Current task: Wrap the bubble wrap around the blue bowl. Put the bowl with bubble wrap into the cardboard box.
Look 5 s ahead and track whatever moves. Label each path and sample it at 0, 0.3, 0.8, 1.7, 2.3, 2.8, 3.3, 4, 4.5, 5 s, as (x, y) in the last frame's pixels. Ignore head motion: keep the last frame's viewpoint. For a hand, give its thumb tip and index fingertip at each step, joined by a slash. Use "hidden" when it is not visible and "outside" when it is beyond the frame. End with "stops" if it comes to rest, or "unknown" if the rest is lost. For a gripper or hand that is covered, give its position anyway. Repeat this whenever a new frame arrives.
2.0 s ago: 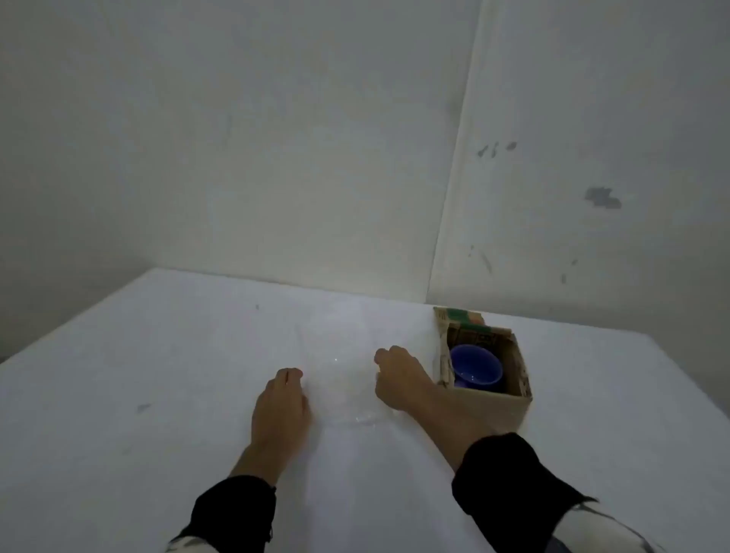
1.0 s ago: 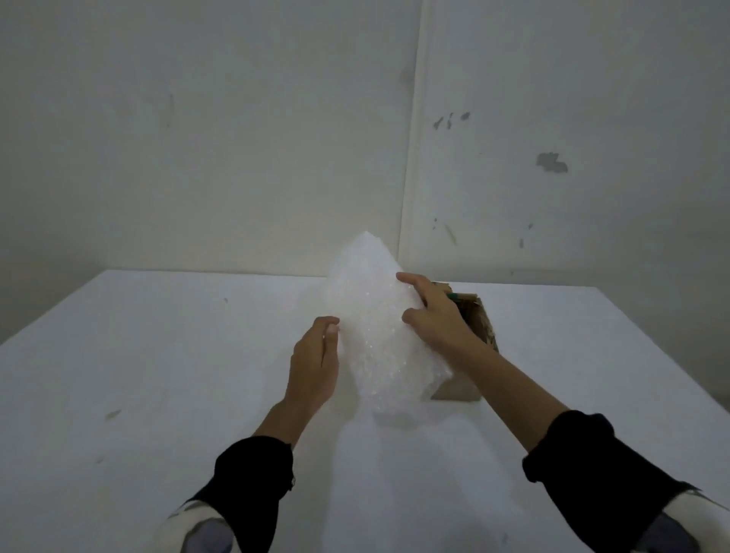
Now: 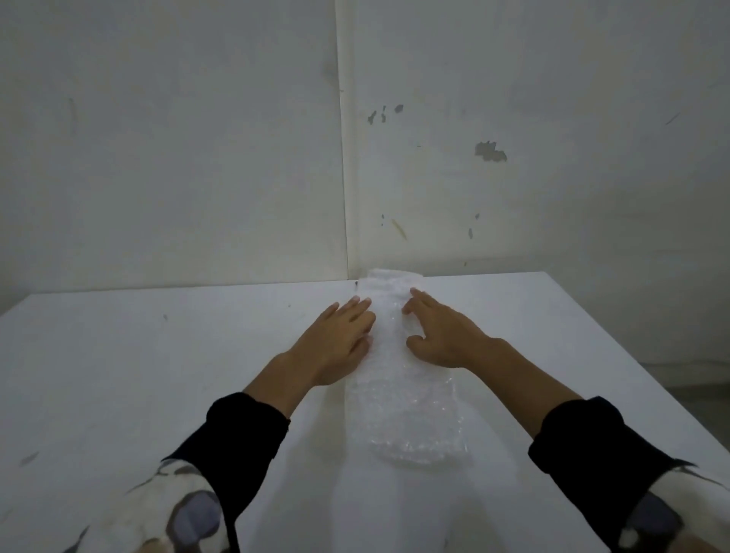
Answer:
clear bubble wrap sheet: (397, 367) (399, 372) (400, 388) (403, 373) (394, 310) (395, 319) (397, 323) (391, 323) (390, 329) (393, 330)
left hand: (368, 334)/(365, 332) (372, 308)/(372, 285) (371, 316)/(377, 298) (351, 357)/(371, 342) (371, 337)/(353, 328) (368, 334)/(383, 310) (391, 339)/(383, 319) (386, 330)/(379, 330) (390, 330)/(379, 306) (386, 326)/(387, 306)
right hand: (406, 339)/(404, 310) (402, 314)/(402, 283) (407, 319)/(401, 320) (444, 375)/(424, 345) (416, 332)/(442, 323) (413, 331)/(410, 301) (420, 337)/(407, 316) (399, 324)/(399, 294) (399, 320)/(397, 302) (404, 319)/(401, 305)

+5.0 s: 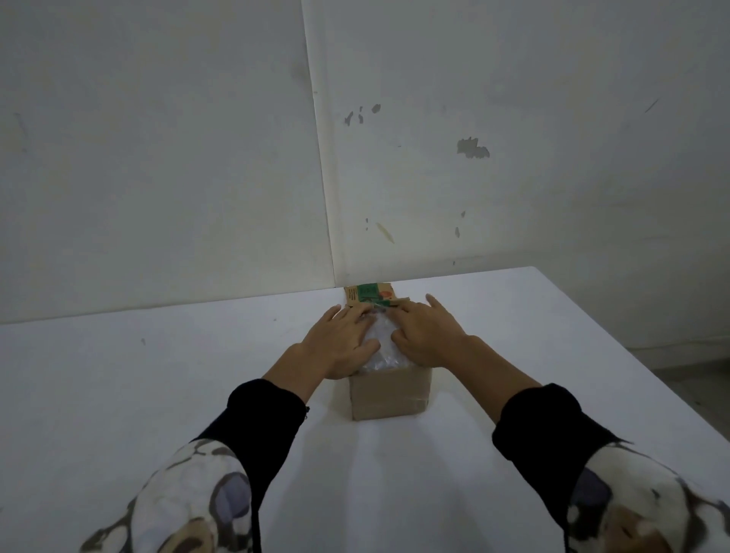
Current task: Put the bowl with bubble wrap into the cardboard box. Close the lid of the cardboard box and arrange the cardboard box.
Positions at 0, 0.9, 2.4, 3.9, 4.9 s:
clear bubble wrap sheet: (384, 341) (383, 342) (368, 346) hidden hidden
small brown cardboard box: (388, 377) (388, 377) (382, 368) (388, 369) (386, 358)
left hand: (377, 339)/(377, 316) (354, 351)/(356, 330) (357, 304)/(356, 293) (380, 378)/(357, 331) (371, 389)/(355, 359)
right hand: (396, 329)/(392, 313) (408, 357)/(392, 321) (386, 334)/(377, 315) (399, 394)/(408, 338) (394, 406)/(426, 359)

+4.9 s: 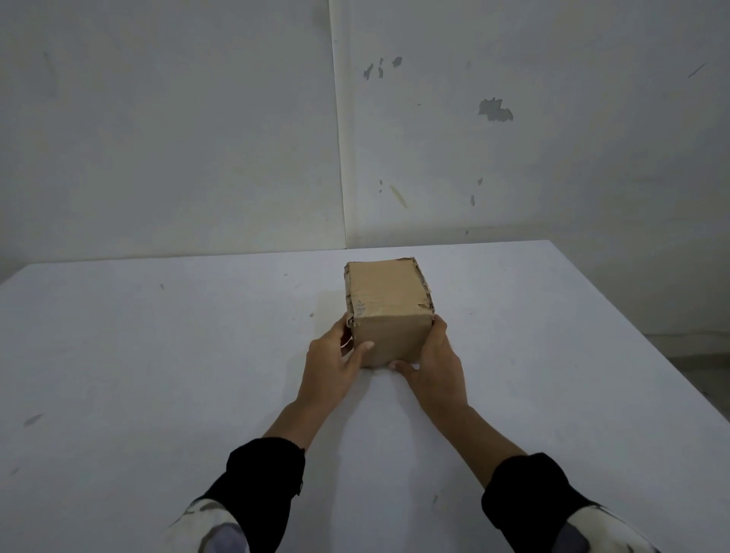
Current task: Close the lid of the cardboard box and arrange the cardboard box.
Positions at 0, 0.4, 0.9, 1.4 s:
left hand: (372, 338)/(358, 310) (372, 340)/(355, 314) (369, 339)/(354, 314) (338, 336)/(343, 312)
right hand: (393, 358)/(427, 317) (391, 356)/(429, 317) (388, 357)/(424, 316) (445, 337)/(441, 295)

